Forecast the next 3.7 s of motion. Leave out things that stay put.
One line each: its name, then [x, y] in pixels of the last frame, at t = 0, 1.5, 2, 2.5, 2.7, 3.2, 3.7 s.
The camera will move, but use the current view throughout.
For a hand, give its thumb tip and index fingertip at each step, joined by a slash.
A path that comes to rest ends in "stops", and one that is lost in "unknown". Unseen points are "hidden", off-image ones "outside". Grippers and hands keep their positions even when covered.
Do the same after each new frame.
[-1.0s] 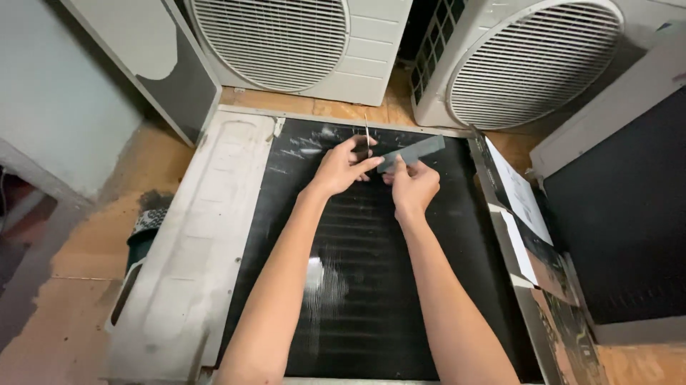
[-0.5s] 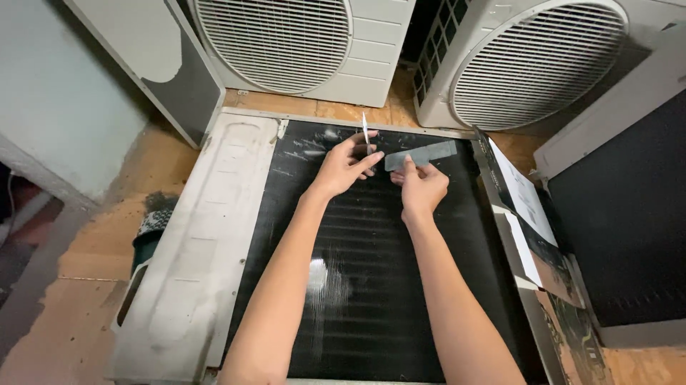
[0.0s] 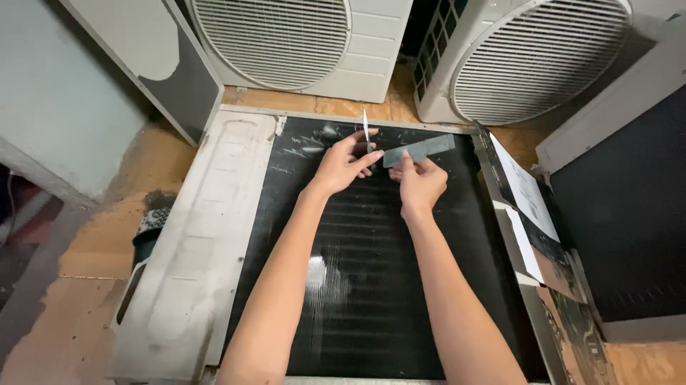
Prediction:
flat gray metal strip: [418, 151] [405, 138] [398, 132] [384, 124] [389, 128] [401, 140] [424, 143]
left hand: [380, 154]/[376, 134] [382, 145]/[374, 134] stops
right hand: [402, 155]/[403, 158] [388, 147]/[388, 155] [381, 146]/[384, 156] [377, 137]/[385, 153] [377, 141]/[386, 159] [382, 153]/[384, 167] [407, 147]/[404, 160]

